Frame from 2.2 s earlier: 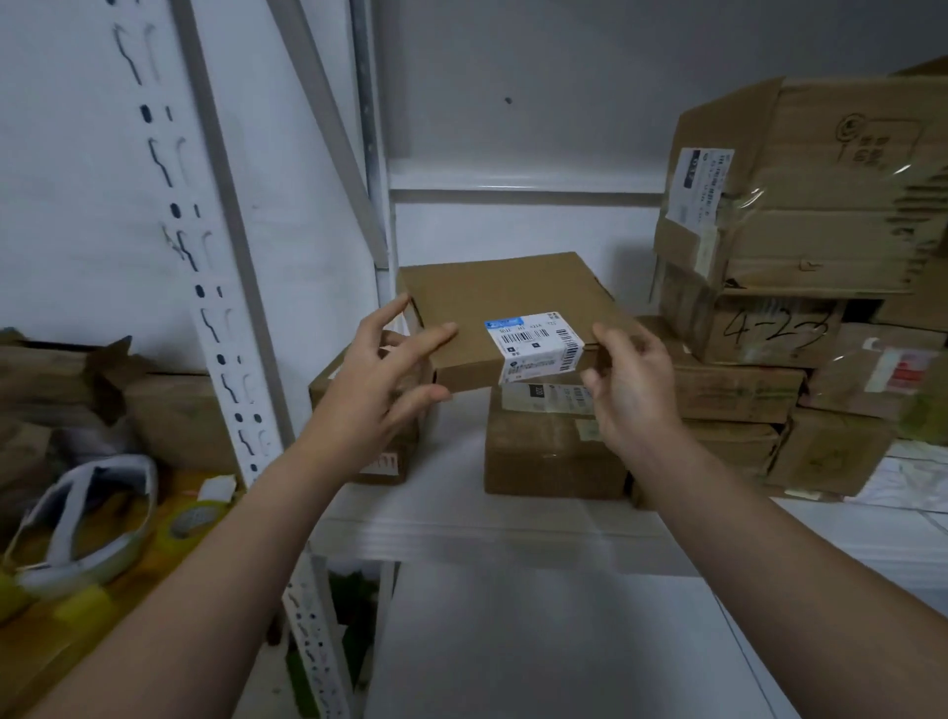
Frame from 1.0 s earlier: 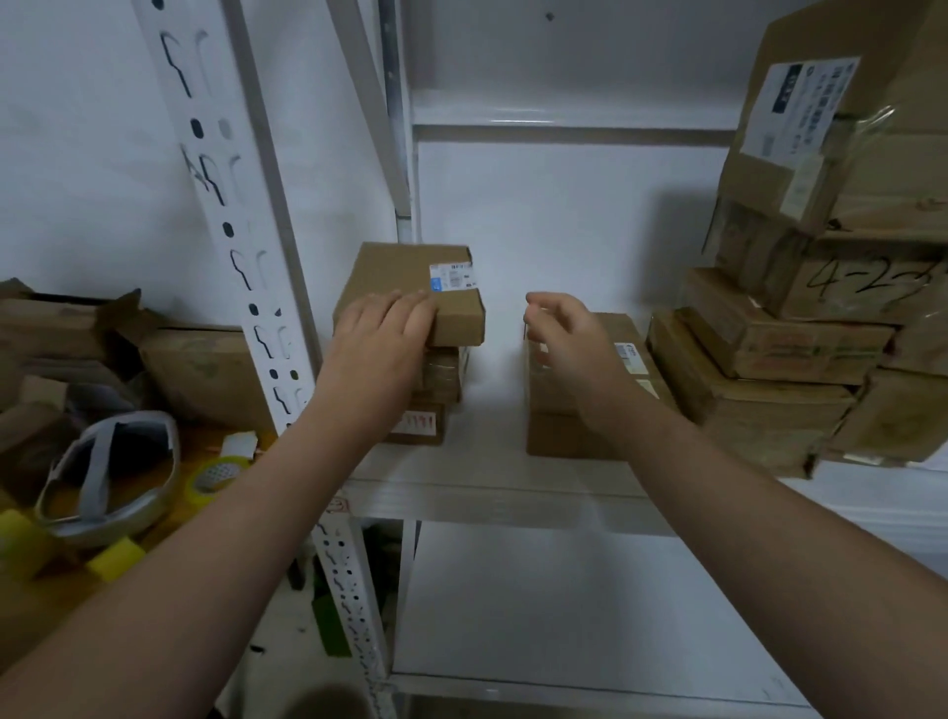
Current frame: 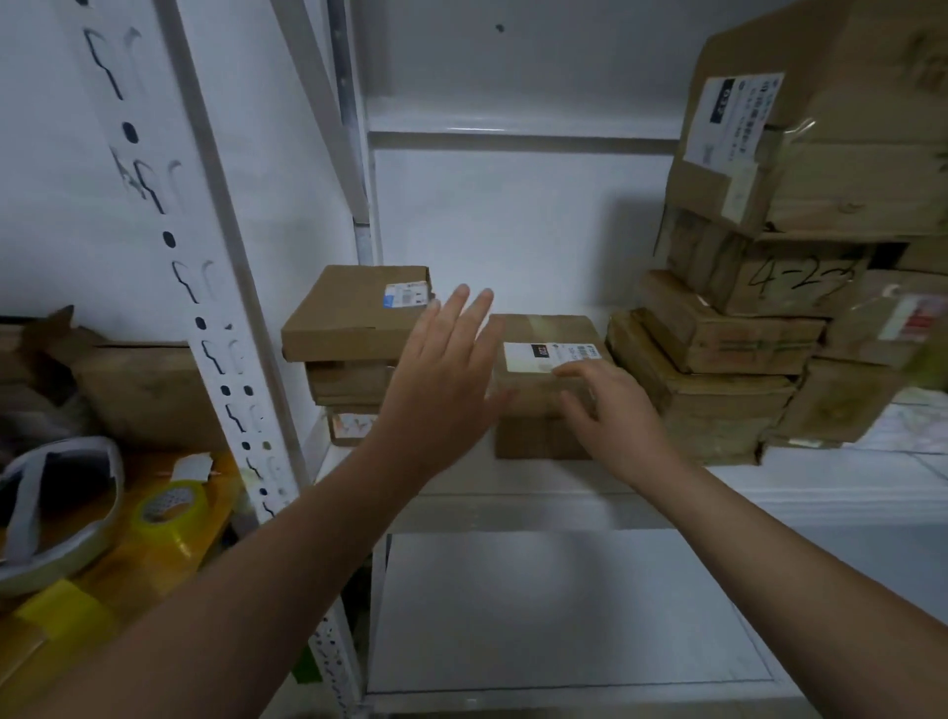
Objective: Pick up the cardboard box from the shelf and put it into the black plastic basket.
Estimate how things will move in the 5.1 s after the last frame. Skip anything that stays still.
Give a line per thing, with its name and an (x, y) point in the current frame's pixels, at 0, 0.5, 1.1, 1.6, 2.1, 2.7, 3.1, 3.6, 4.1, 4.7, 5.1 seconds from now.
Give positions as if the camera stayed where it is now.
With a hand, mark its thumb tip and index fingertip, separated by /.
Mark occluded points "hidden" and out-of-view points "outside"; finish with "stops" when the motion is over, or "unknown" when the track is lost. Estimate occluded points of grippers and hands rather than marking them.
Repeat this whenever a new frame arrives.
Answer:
cardboard box with 220 label: (548, 379) (570, 395) (611, 464) (663, 553) (772, 641) (777, 689) outside outside hidden outside outside
left hand: (510, 382)/(488, 322) (566, 474)/(562, 394) (592, 581)/(578, 492) (608, 604)/(591, 537) (634, 572)/(531, 493) (618, 607)/(498, 516) (747, 606)/(604, 486) outside outside outside outside
right hand: (560, 390)/(554, 369) (633, 468)/(628, 451) (634, 513)/(658, 516) (743, 606)/(778, 565) (932, 630)/outside (830, 674)/outside outside unknown

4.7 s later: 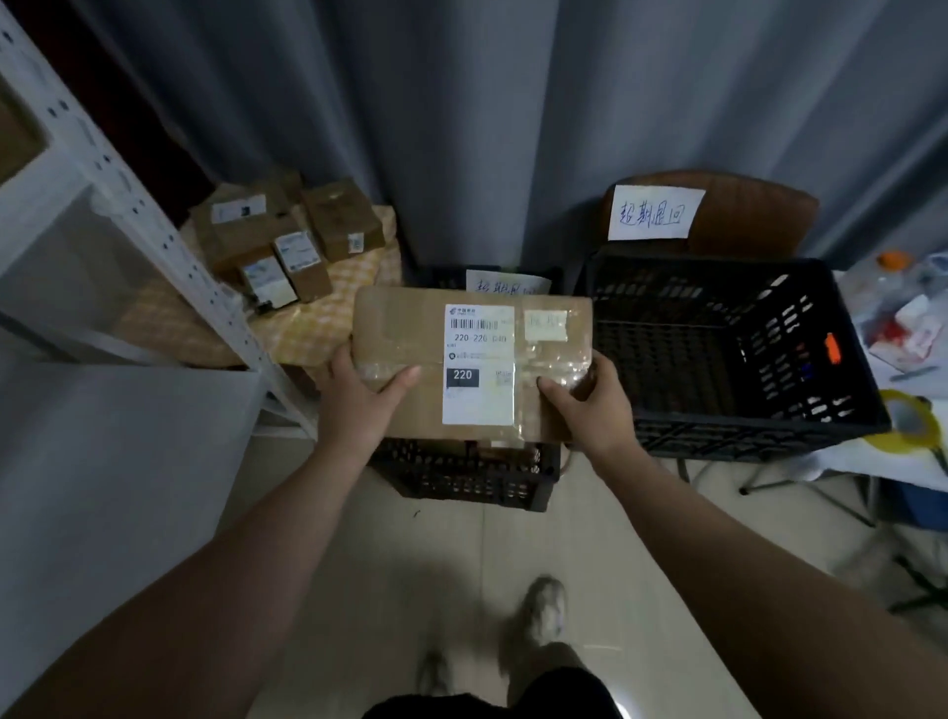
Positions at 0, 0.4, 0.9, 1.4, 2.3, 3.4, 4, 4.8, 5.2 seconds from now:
cardboard box with 220 label: (472, 366) (495, 289) (484, 362) (488, 335) (517, 355) (523, 302) hidden hidden hidden
left hand: (417, 362)/(359, 336) (444, 291)/(408, 273) (447, 347)/(412, 328) (482, 340)/(461, 329) (492, 395)/(501, 357) (343, 195)/(301, 169) unknown
right hand: (543, 377)/(584, 346) (548, 291)/(581, 269) (517, 344)/(546, 346) (510, 347)/(550, 356) (515, 391)/(517, 361) (392, 176)/(389, 156) unknown

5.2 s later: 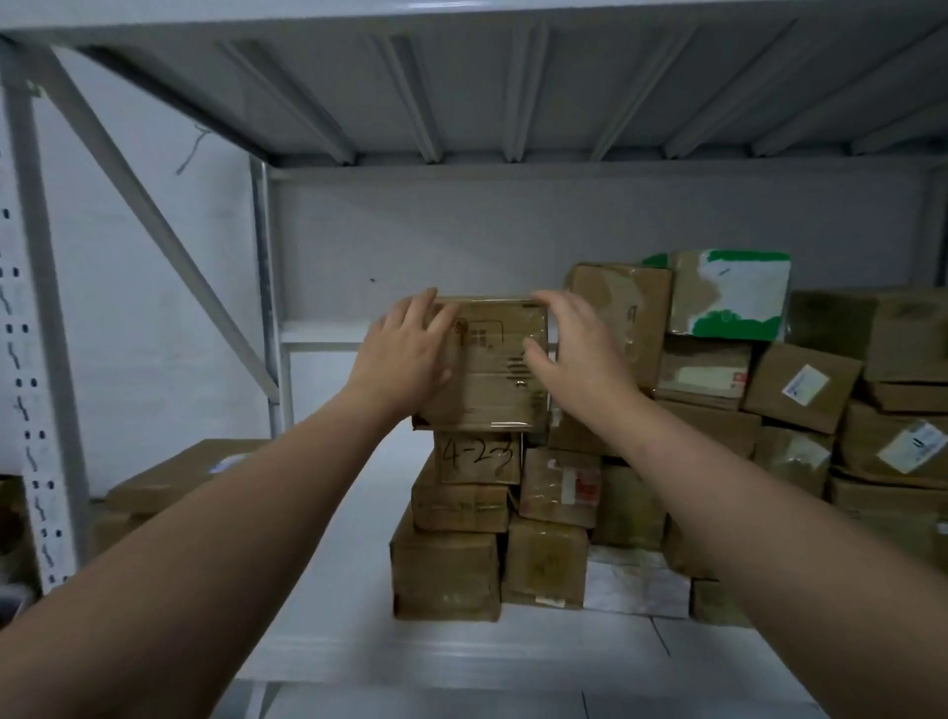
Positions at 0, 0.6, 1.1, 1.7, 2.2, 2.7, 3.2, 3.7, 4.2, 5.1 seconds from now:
large cardboard box with 032 label: (483, 363) (487, 363) (399, 287) (326, 355) (297, 505) (294, 563) (300, 580) (272, 598) (277, 583) (293, 608)
left hand: (452, 359)/(453, 290) (449, 342)/(429, 289) (276, 293)/(321, 293) (224, 399)/(252, 385) (168, 535)/(187, 482) (209, 551)/(200, 508) (210, 551)/(197, 480) (166, 565)/(143, 540) (152, 672)/(114, 571) (180, 632)/(171, 581)
right hand: (525, 333)/(533, 284) (478, 310)/(507, 285) (392, 296)/(407, 301) (256, 427)/(293, 359) (344, 554)/(345, 521) (255, 592)/(297, 559) (316, 591)/(340, 560) (197, 680)/(304, 626) (289, 632)/(330, 580) (214, 666)/(312, 601)

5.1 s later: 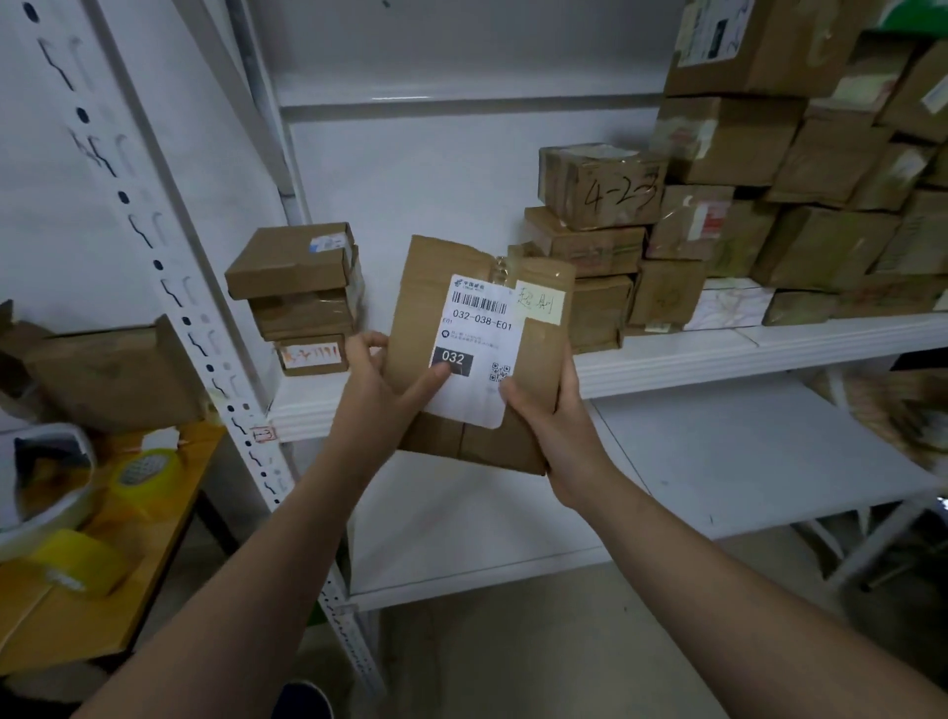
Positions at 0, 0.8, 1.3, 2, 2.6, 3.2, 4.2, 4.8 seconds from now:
large cardboard box with 032 label: (478, 354) (551, 353) outside outside outside outside outside outside
left hand: (445, 364)/(394, 333) (476, 365)/(451, 336) outside/(938, 442) outside outside outside outside outside
right hand: (497, 381)/(547, 326) (559, 437)/(648, 319) outside outside outside outside outside outside

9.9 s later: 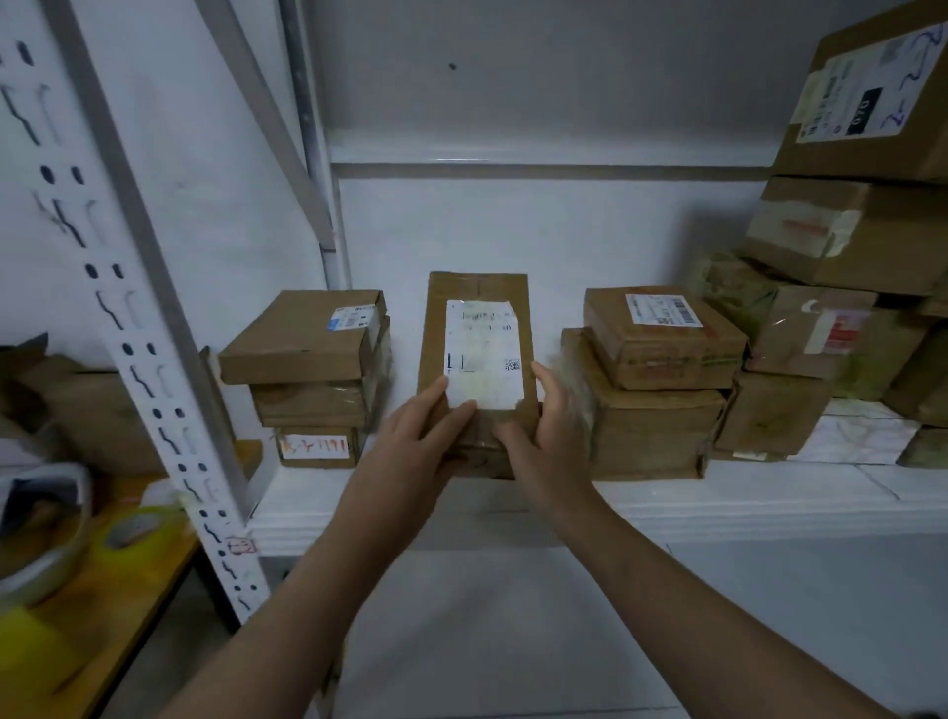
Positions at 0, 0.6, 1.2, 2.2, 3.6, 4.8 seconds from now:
cardboard box marked 4-2-3: (478, 363) (421, 403) (449, 421) stops
cardboard box with red stripe and white label: (664, 336) (664, 336) (664, 336) (669, 296) (636, 312) (524, 335)
left hand: (456, 469)/(463, 404) (414, 476)/(423, 432) (559, 426)/(555, 378) (644, 346)/(629, 341) (585, 338)/(536, 292) (529, 408)/(409, 318)
right hand: (501, 416)/(526, 359) (442, 448)/(457, 405) (629, 412)/(616, 395) (736, 345)/(737, 335) (729, 322)/(761, 266) (539, 352)/(623, 301)

